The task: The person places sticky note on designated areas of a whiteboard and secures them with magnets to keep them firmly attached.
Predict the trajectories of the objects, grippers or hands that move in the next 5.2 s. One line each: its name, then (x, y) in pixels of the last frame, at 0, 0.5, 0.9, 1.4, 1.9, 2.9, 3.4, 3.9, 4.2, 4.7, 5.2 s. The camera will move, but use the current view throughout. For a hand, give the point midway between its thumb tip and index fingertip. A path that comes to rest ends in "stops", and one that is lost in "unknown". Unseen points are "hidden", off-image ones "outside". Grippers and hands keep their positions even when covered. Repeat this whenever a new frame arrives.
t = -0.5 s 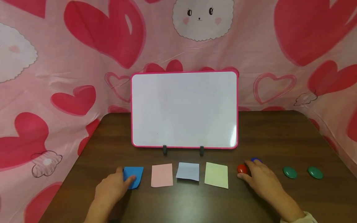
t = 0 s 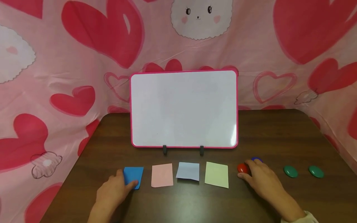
bright blue sticky note: (133, 178) (133, 178) (133, 178) (133, 180) (133, 179) (133, 164) (141, 144) (145, 136) (148, 131) (151, 123) (150, 116)
left hand: (127, 180) (128, 180) (128, 176) (127, 178) (125, 180) (120, 163) (126, 143) (130, 136) (133, 132) (137, 123) (137, 117)

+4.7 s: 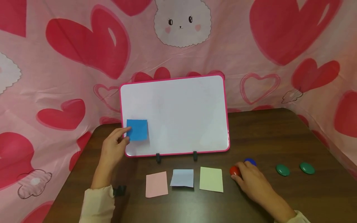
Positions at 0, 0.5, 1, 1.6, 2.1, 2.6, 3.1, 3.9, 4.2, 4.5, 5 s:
bright blue sticky note: (137, 130) (137, 124) (135, 123) stops
red round magnet: (235, 172) (235, 172) (235, 172) (235, 172) (234, 171) (229, 171) (219, 164) (195, 148) (187, 142) (176, 136) (164, 127)
left hand: (127, 132) (128, 126) stops
right hand: (234, 175) (234, 175) (234, 175) (234, 176) (233, 176) (228, 174) (218, 166) (194, 152) (186, 146) (175, 139) (161, 131)

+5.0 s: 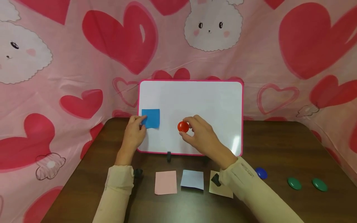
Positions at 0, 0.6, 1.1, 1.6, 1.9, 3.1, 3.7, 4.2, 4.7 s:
red round magnet: (184, 127) (167, 118) (162, 116) (157, 115) (157, 114) (157, 112) stops
left hand: (144, 120) (143, 120) (143, 120) (144, 120) (144, 120) (143, 119) (144, 119) (142, 126) (161, 183)
right hand: (181, 130) (165, 121) (160, 118) (155, 116) (155, 116) (156, 113) (187, 122) (232, 148) (260, 169)

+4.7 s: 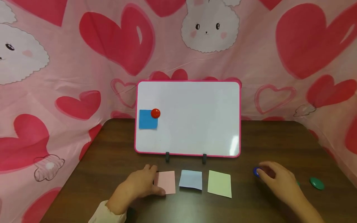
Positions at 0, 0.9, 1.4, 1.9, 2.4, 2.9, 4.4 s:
pink sticky note: (165, 183) (165, 178) (167, 178) (167, 179) (164, 177) (168, 155) (173, 119)
left hand: (160, 185) (159, 183) (164, 181) (166, 181) (162, 174) (161, 155) (167, 122)
right hand: (259, 169) (259, 175) (258, 175) (260, 176) (259, 177) (260, 176) (257, 174)

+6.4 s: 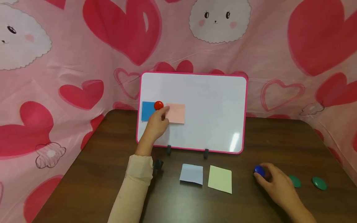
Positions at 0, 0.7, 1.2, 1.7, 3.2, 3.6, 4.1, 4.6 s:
blue round magnet: (259, 172) (233, 150) (213, 132) (192, 118) (181, 108) stops
right hand: (259, 171) (232, 152) (211, 134) (190, 119) (179, 108) (179, 108) (180, 108) (195, 110)

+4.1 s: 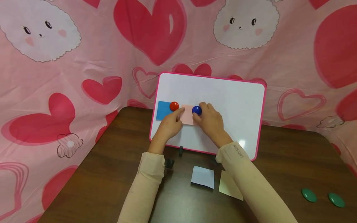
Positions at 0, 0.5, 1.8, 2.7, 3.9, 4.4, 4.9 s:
pale blue sticky note: (203, 177) (203, 177) (203, 177) (205, 176) (217, 179) (217, 179) (214, 187)
left hand: (183, 115) (183, 115) (184, 139) (202, 174) (210, 178) (210, 178) (209, 175)
right hand: (197, 110) (212, 114) (299, 172) (311, 187) (312, 192) stops

